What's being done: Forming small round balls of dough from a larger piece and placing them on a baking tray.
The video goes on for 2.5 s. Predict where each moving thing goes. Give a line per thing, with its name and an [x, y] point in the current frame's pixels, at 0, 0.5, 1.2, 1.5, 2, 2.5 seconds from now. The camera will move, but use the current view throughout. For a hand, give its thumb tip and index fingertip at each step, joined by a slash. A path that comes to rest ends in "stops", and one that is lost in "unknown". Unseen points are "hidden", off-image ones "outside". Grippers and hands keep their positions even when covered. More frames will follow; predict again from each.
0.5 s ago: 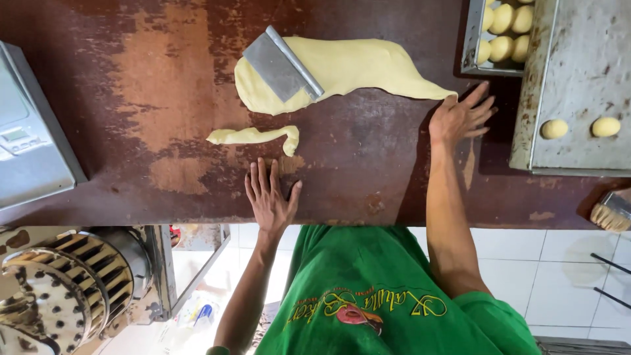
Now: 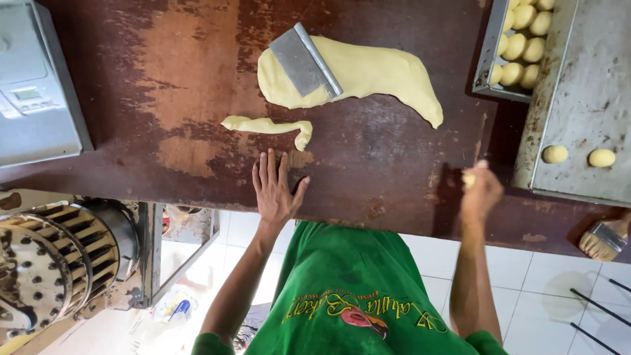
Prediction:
small dough piece: [468, 179] hidden hidden hidden hidden [384, 166]
right hand: [477, 170]/[466, 169] [347, 173]/[359, 152] [364, 139]/[373, 126] [373, 159]/[376, 154] [368, 140]/[370, 133] [383, 170]/[384, 154]

